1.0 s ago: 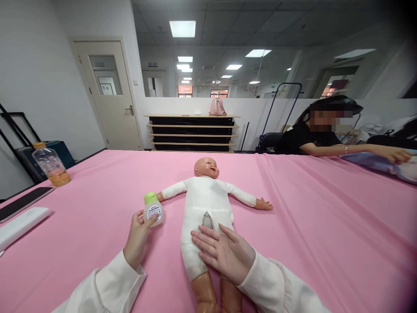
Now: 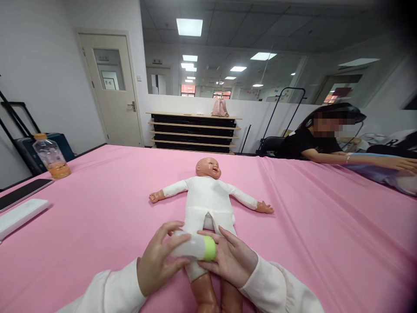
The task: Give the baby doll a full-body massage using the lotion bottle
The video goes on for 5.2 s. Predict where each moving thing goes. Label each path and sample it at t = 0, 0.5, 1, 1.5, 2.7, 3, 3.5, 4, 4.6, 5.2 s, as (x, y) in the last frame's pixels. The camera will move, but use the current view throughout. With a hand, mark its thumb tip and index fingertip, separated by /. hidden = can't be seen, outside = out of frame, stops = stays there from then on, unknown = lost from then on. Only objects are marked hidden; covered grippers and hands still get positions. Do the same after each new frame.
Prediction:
small lotion bottle with green cap: (194, 248) (182, 240) (195, 246) (183, 246) (174, 228) (173, 228) (163, 222) (149, 222) stops
left hand: (185, 254)/(189, 235) (172, 249)/(163, 229) (183, 256)/(193, 233) (168, 257)/(151, 262) (173, 243)/(187, 224) (176, 240)/(186, 223) (167, 229)/(174, 212) (166, 231)/(172, 210) (175, 243)/(189, 227) (212, 304)/(229, 281)

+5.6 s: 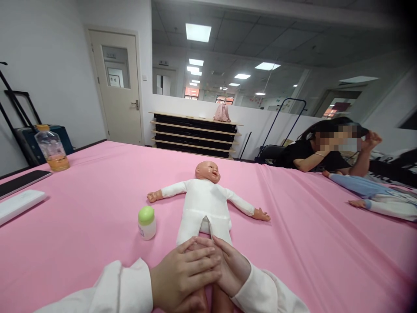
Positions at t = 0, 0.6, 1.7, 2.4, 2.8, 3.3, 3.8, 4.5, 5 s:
left hand: (207, 309)/(222, 277) (207, 303)/(218, 282) (208, 291)/(219, 269) (209, 294)/(222, 274) (206, 288)/(219, 271) (205, 281)/(220, 266) (205, 280)/(219, 264) (206, 279)/(219, 265) (204, 277)/(216, 267)

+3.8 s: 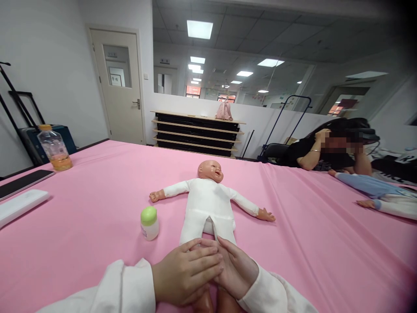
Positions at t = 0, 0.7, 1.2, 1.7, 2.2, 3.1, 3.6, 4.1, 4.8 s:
left hand: (210, 283)/(224, 267) (211, 283)/(223, 268) (208, 280)/(221, 270) (217, 200)/(218, 176) (209, 165)/(205, 160) (207, 166)/(200, 160) (208, 166)/(203, 161) (205, 165)/(203, 161) (204, 165)/(203, 161)
right hand: (216, 237)/(199, 241) (215, 236)/(199, 240) (217, 236)/(200, 240) (223, 177)/(219, 173) (215, 165)/(215, 162) (214, 168)/(215, 163) (212, 166)/(214, 164) (215, 167)/(215, 164) (217, 167)/(215, 165)

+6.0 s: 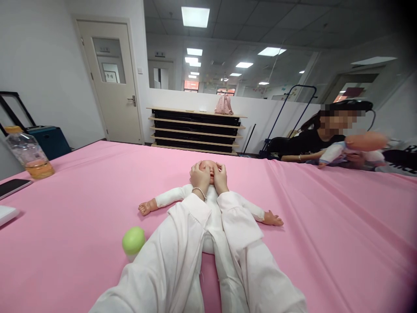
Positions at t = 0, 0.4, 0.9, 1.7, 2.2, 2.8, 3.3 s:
right hand: (215, 166)/(216, 164) (219, 171)/(215, 164) (210, 180)/(217, 167) (215, 181)/(218, 170) (214, 182)/(218, 170) (217, 181)/(219, 171) (220, 179)/(218, 172)

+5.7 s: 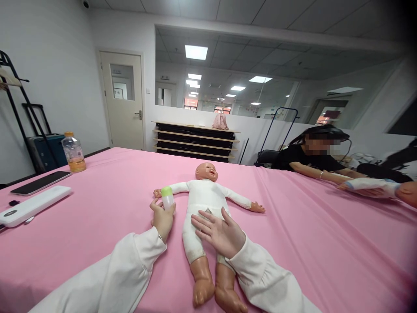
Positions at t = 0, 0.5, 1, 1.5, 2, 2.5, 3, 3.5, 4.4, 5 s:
small lotion bottle with green cap: (167, 199) (202, 223) (195, 217) (187, 215) (164, 196) (154, 199) stops
left hand: (172, 200)/(158, 192) (195, 232)/(202, 217) (193, 218)/(195, 208) (189, 222)/(188, 211) (168, 200)/(159, 185) (167, 196)/(162, 179) (245, 260)/(257, 235) (228, 230)/(237, 210) (212, 204)/(218, 208) (212, 208)/(219, 209)
right hand: (220, 205)/(200, 211) (221, 205)/(206, 207) (217, 206)/(203, 207) (219, 206)/(204, 206) (219, 206)/(204, 206) (219, 204)/(201, 207) (214, 210)/(214, 198) unknown

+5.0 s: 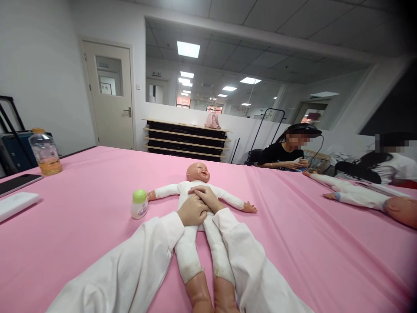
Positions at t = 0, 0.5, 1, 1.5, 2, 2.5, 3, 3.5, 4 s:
left hand: (204, 211)/(212, 212) (203, 208)/(212, 207) (205, 205)/(209, 206) (202, 205)/(205, 208) (197, 201)/(201, 203) (198, 203)/(206, 203) (202, 209)/(211, 211) (191, 197)/(195, 197) (205, 211)/(211, 215)
right hand: (194, 191)/(189, 193) (207, 181)/(199, 182) (203, 181)/(195, 188) (200, 186)/(194, 191) (206, 182)/(197, 191) (211, 181)/(200, 186) (199, 184)/(193, 188) (215, 181)/(207, 192) (199, 184)/(192, 189)

